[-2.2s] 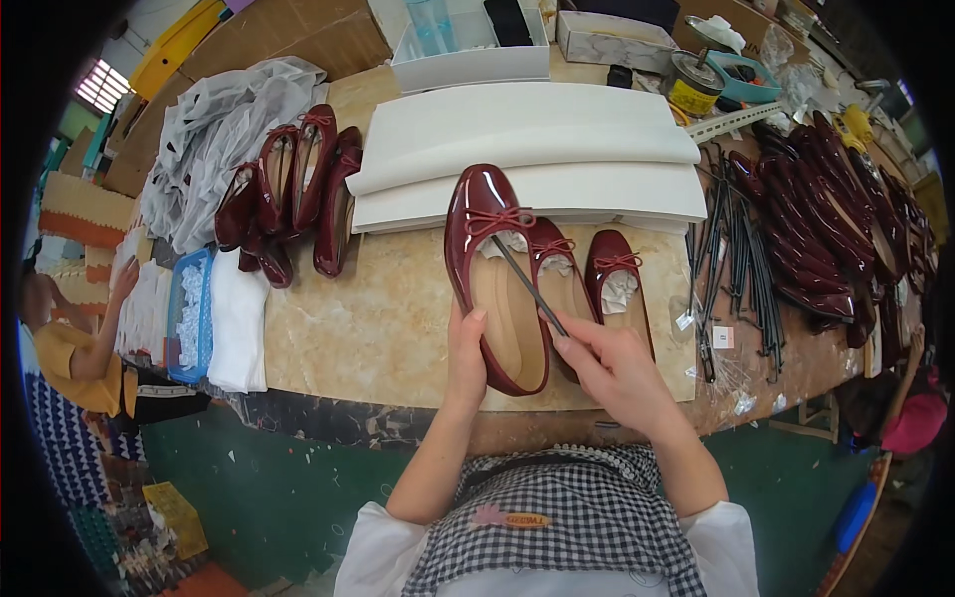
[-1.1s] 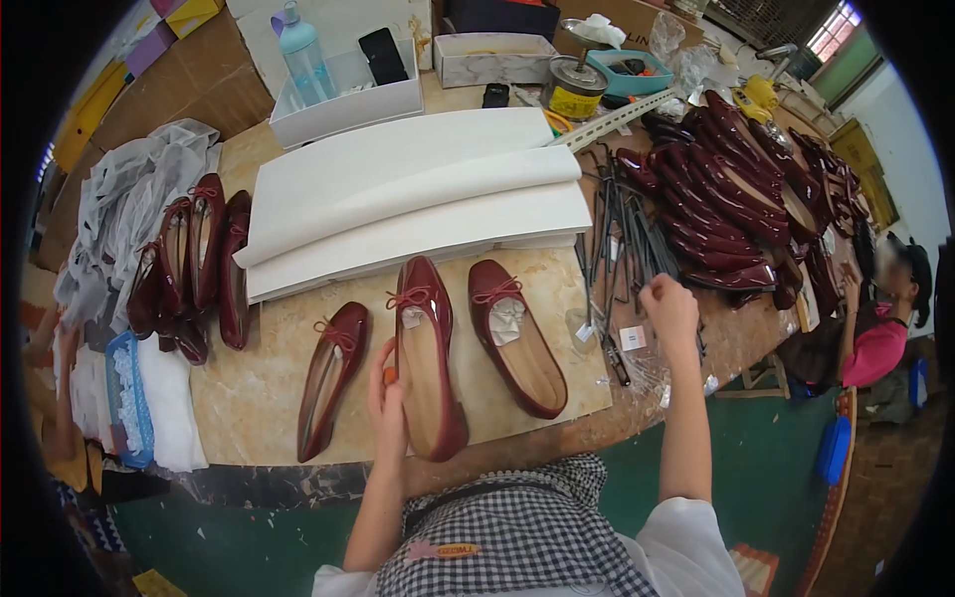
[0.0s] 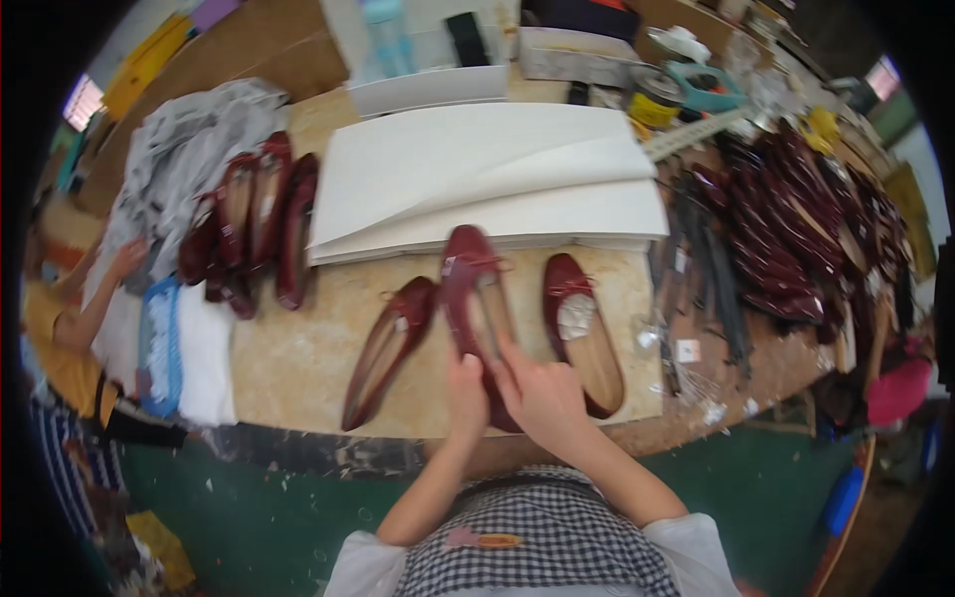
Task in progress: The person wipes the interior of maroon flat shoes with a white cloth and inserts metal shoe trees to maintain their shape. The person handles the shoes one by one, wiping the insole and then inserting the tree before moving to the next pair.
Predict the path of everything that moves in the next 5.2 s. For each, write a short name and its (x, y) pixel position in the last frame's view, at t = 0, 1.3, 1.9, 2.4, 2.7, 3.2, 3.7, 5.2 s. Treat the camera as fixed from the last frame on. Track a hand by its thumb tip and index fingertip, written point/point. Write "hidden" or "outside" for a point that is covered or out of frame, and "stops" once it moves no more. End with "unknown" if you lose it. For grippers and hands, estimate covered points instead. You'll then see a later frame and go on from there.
maroon flat shoe: (477, 321) (425, 353) (425, 353) (425, 353) (433, 336) hidden hidden hidden
maroon flat shoe: (582, 333) (523, 312) (504, 299) (516, 318) (463, 392) hidden hidden hidden
thin dark shoe tree rod: (384, 363) (384, 363) (384, 363) (384, 363) (367, 373) hidden hidden hidden
thin dark shoe tree rod: (488, 325) (435, 366) (435, 366) (435, 366) (443, 348) hidden hidden hidden
thin dark shoe tree rod: hidden hidden (536, 305) (533, 325) (471, 398) hidden hidden hidden
maroon flat shoe: hidden hidden hidden hidden hidden hidden (806, 227) (568, 332)
left hand: (471, 351)/(462, 321) (466, 328)/(507, 314) (467, 332)/(471, 296) (528, 360)/(514, 329) (456, 381)/(442, 338) (190, 195)/(190, 180) (312, 154)/(316, 130) (394, 264)/(389, 231)
right hand: (508, 364)/(507, 328) (696, 305)/(696, 301) (564, 358)/(547, 330) (545, 367)/(544, 333) (602, 345)/(592, 323) (617, 354)/(607, 332) (807, 275)/(818, 256) (539, 369)/(545, 355)

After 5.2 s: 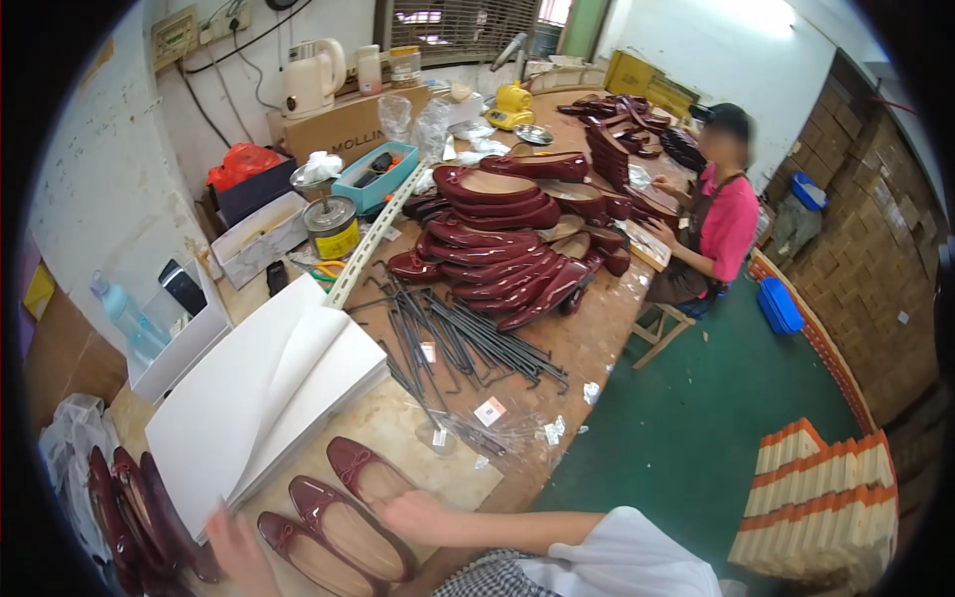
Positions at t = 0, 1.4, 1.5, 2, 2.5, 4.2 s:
white tissue paper: hidden (378, 487) hidden hidden hidden (362, 459)
white tissue paper: hidden hidden hidden hidden (369, 464) (329, 504)
left hand: (243, 520)/(222, 500) (479, 544)/(459, 535) (481, 531)/(462, 524) (392, 475)/(369, 455) (375, 505)/(365, 496) (249, 415)/(227, 396)
right hand: (388, 519)/(385, 507) (397, 483)/(380, 474) (384, 478)/(369, 467) (390, 460)/(373, 434) (416, 462)/(397, 445) (379, 495)/(355, 474)

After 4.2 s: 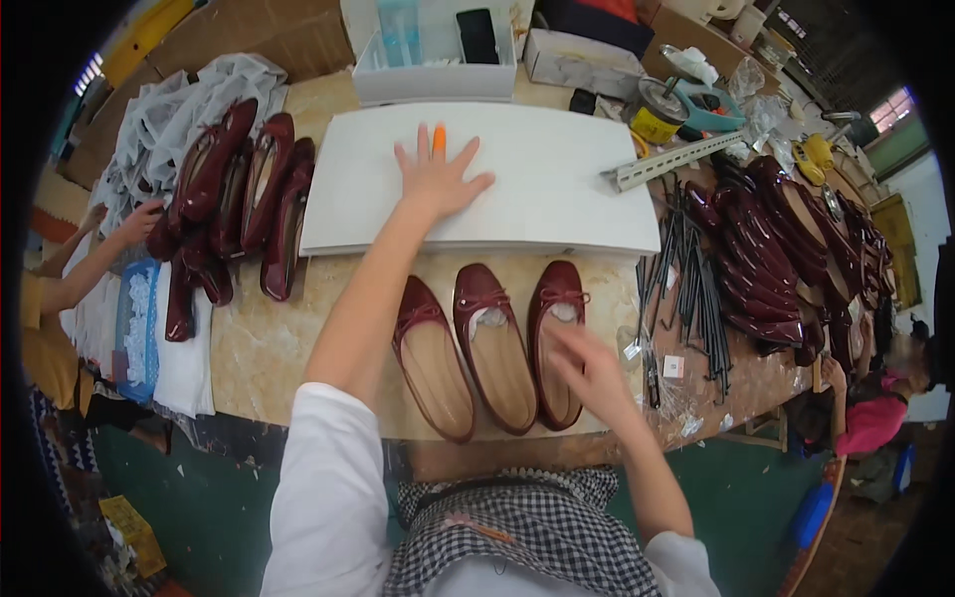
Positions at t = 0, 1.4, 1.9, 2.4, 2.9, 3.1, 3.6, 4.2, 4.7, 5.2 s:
maroon flat shoe: (433, 360) (422, 336) (405, 338) (403, 352) stops
maroon flat shoe: (494, 348) (494, 348) (494, 348) (478, 351) (503, 369) stops
white tissue paper: (480, 176) (415, 344) (405, 323) stops
small black thread snips: (651, 378) (651, 378) (669, 371) (686, 365) (599, 364) (546, 351) (544, 350) (544, 337) (539, 350) (537, 344)
left hand: (505, 183)/(497, 150) (485, 426)/(474, 422) (422, 413)/(414, 391) (438, 364)/(440, 314) (494, 368)/(482, 343) (499, 364)/(488, 347) stops
right hand: (563, 351)/(562, 317) (429, 345)/(426, 317) (618, 352)/(625, 344) (690, 376)/(709, 349) (597, 372)/(597, 335) (549, 365)/(552, 337) (542, 356)/(554, 345) (542, 348)/(553, 337) (538, 359)/(551, 349) (539, 353)/(549, 346)

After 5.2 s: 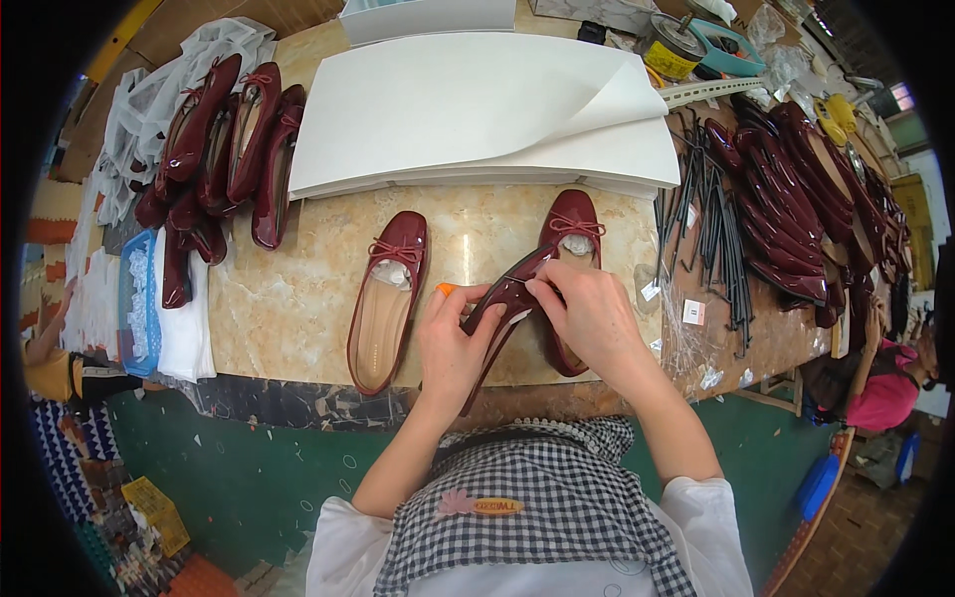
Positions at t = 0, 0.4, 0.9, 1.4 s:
maroon flat shoe: (500, 316) (498, 318) (486, 368) (475, 397)
small black thread snips: (534, 284) (534, 280) (549, 327) (541, 361)
left hand: (497, 309)/(484, 291) (495, 308)/(484, 291) (478, 355)/(474, 342) (498, 380)/(491, 366)
right hand: (537, 293)/(547, 284) (543, 293)/(540, 265) (555, 334)/(545, 307) (543, 371)/(544, 350)

